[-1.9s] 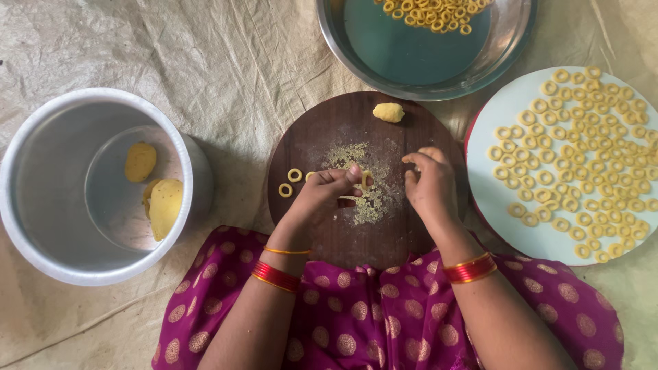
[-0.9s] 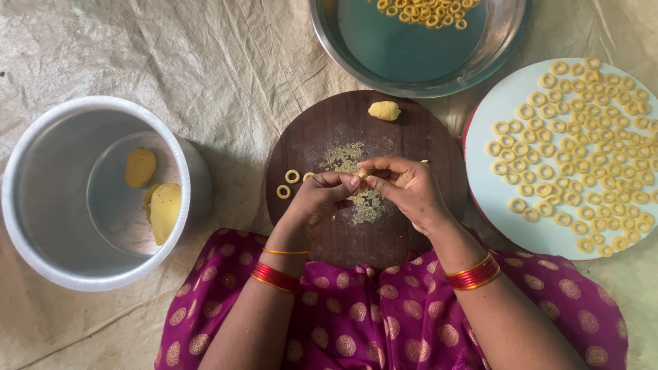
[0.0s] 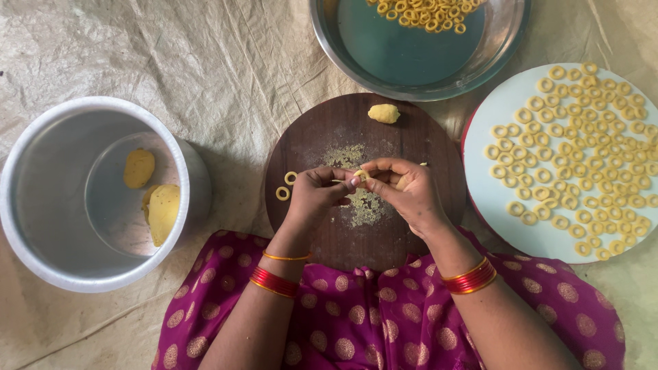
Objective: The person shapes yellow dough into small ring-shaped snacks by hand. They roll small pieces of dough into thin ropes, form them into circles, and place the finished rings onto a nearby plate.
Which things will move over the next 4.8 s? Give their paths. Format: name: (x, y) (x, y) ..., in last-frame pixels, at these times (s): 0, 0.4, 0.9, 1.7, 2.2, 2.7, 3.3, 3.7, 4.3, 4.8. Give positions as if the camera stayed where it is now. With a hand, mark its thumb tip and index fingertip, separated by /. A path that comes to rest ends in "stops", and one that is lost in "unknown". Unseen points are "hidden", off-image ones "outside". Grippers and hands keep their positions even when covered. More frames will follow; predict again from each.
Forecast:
small yellow dough lump: (385, 113) (385, 113) (385, 113) (385, 113) (385, 113) (385, 113) (382, 117) (377, 138) (343, 159) (376, 183)
yellow dough ring: (361, 177) (360, 179) (355, 179) (306, 167) stops
tiny dough scrap: (424, 164) (424, 164) (424, 164) (424, 164) (424, 164) (411, 166) hidden hidden hidden (341, 167)
left hand: (355, 180)/(356, 178) (351, 175)/(353, 172) (344, 181)/(344, 174) (298, 168)/(298, 160) (295, 175)/(300, 151) (290, 190)/(270, 185) (283, 188)/(276, 185) (291, 192)/(286, 192) (287, 192)/(283, 190) (312, 182)/(311, 175)
right hand: (368, 183)/(364, 168) (367, 184)/(364, 168) (367, 184)/(364, 167) (370, 178)/(364, 171) (442, 156)/(434, 149) (420, 167)/(416, 157) (393, 110)/(389, 106) (379, 147)/(381, 127) (350, 170)/(350, 155) (391, 171)/(384, 171)

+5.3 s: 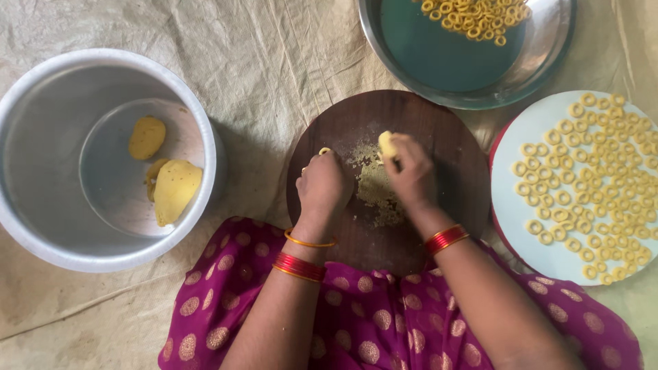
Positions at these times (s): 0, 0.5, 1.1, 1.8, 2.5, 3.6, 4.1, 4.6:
small yellow dough lump: (388, 145) (378, 157) (410, 186) (433, 197) (432, 199) (432, 191) (415, 194) (443, 129)
yellow dough piece for a rope: hidden hidden hidden hidden hidden (440, 191) (426, 202) (450, 146)
left hand: (341, 166)/(337, 168) (347, 168)/(349, 171) (409, 187)/(404, 174) (426, 207)/(421, 190) (426, 204)/(428, 193) (420, 194)/(421, 185) (403, 182)/(384, 167) (400, 190)/(375, 169)
right hand: (386, 157)/(391, 140) (371, 170)/(383, 151) (424, 198)/(420, 182) (431, 199)/(427, 186) (434, 202)/(432, 198) (440, 198)/(431, 186) (404, 210)/(395, 186) (446, 151)/(439, 128)

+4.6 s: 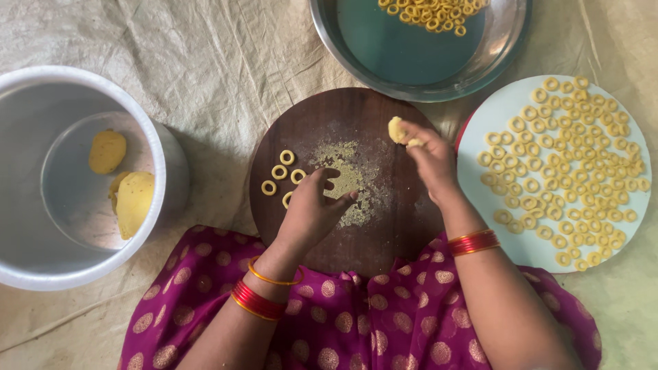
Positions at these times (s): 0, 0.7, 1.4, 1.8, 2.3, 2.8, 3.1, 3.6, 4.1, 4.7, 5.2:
small yellow dough lump: (398, 129) (400, 129) (393, 109) stops
yellow dough piece for a rope: (415, 144) (414, 134) (413, 124) (394, 152) (370, 190) (375, 184) (377, 184) (379, 183) (382, 182) (382, 185) (367, 197)
yellow dough ring: (289, 200) (289, 200) (289, 200) (289, 200) (289, 200) (289, 186) (284, 177) stops
yellow dough ring: (304, 192) (304, 192) (304, 192) (304, 192) (304, 192) (304, 192) (304, 192) (305, 182) (272, 172) stops
left hand: (356, 194)/(334, 173) (265, 197)/(258, 197) (257, 189)/(255, 181) (277, 203)/(276, 203) (260, 174)/(252, 171) (283, 186)/(273, 184) (280, 176)/(269, 180) (300, 186)/(295, 188) (264, 164)/(257, 169) (255, 154)/(251, 151) (260, 190)/(261, 193)
right hand: (411, 149)/(403, 126) (398, 139)/(408, 118) (406, 127)/(412, 100) (421, 171)/(415, 169) (360, 194)/(360, 182) (364, 189)/(364, 177) (366, 187)/(366, 176) (368, 187)/(368, 176) (371, 187)/(372, 176) (373, 189)/(371, 176) (361, 206)/(363, 185)

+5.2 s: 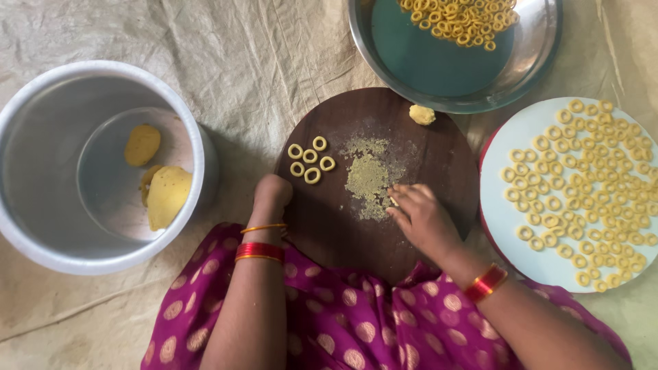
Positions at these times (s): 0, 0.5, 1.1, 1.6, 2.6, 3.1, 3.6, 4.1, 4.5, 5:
yellow dough piece for a rope: (394, 201) hidden hidden hidden (386, 204) (384, 176) (382, 212) (389, 217) (376, 164) (398, 217)
left hand: (282, 188)/(281, 191) (289, 204)/(286, 199) (286, 188)/(275, 180) (286, 186)/(279, 182) (293, 199)/(286, 190) (293, 199)/(286, 188) (294, 197)/(285, 189) (295, 205)/(282, 190) (294, 194)/(288, 185) (295, 193)/(286, 183)
right hand: (387, 209)/(390, 189) (344, 126)/(363, 84) (335, 114)/(354, 73) (345, 144)/(362, 104) (369, 240)/(369, 194) (334, 173)/(358, 127) (371, 232)/(383, 189) (388, 245)/(392, 199) (354, 143)/(369, 94) (373, 237)/(372, 195)

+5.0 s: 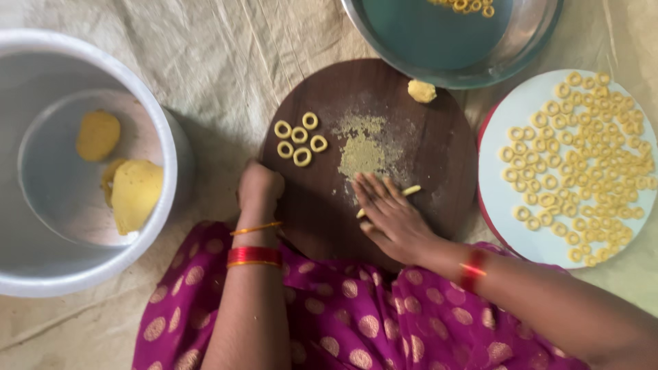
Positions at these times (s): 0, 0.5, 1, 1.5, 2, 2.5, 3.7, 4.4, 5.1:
yellow dough piece for a rope: (389, 201) (390, 203) (383, 191) (359, 181) (374, 201) (390, 219) (384, 209) (384, 225) (376, 218)
left hand: (274, 178)/(262, 168) (276, 178)/(261, 168) (273, 175)/(261, 167) (273, 172)/(263, 166) (279, 176)/(262, 168) (275, 177)/(261, 166) (283, 173)/(265, 165) (281, 178)/(265, 166) (281, 164)/(268, 160)
right hand: (363, 224)/(360, 179) (342, 242)/(349, 191) (317, 201)/(327, 149) (346, 151)/(333, 118) (373, 198)/(362, 162) (386, 239)/(376, 197) (333, 244)/(334, 192) (350, 276)/(334, 227) (365, 248)/(361, 200)

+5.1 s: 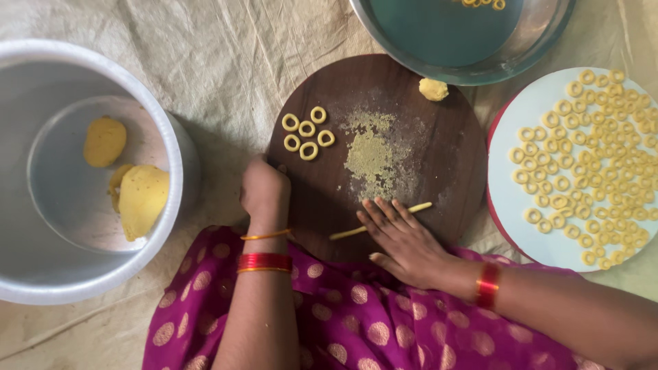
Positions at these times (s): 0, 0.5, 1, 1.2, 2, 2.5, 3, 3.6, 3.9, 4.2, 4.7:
round dark wooden board: (377, 161) (377, 161) (377, 161) (377, 161) (377, 161) (368, 168) (366, 176) (365, 165) stops
yellow dough piece for a rope: (380, 222) (379, 189) (367, 173) (379, 201) (377, 196) (377, 196) (377, 196) (377, 196) (377, 196) (362, 190) (365, 189)
left hand: (282, 167)/(269, 163) (289, 185)/(276, 173) (281, 161)/(283, 166) (324, 182)/(328, 180) (318, 168)/(306, 170) (264, 162)/(262, 180) (263, 169)/(255, 169) (266, 164)/(260, 158) (265, 164)/(261, 160) (313, 173)/(317, 174) (300, 165)/(277, 155)
right hand: (369, 252)/(364, 203) (351, 191)/(364, 137) (355, 152)/(349, 112) (380, 190)/(376, 145) (441, 172)/(431, 166) (455, 138)/(467, 125) (457, 157)/(463, 155) (458, 160)/(458, 157) (448, 160)/(462, 152) (395, 203)/(399, 190) (437, 163)/(431, 159)

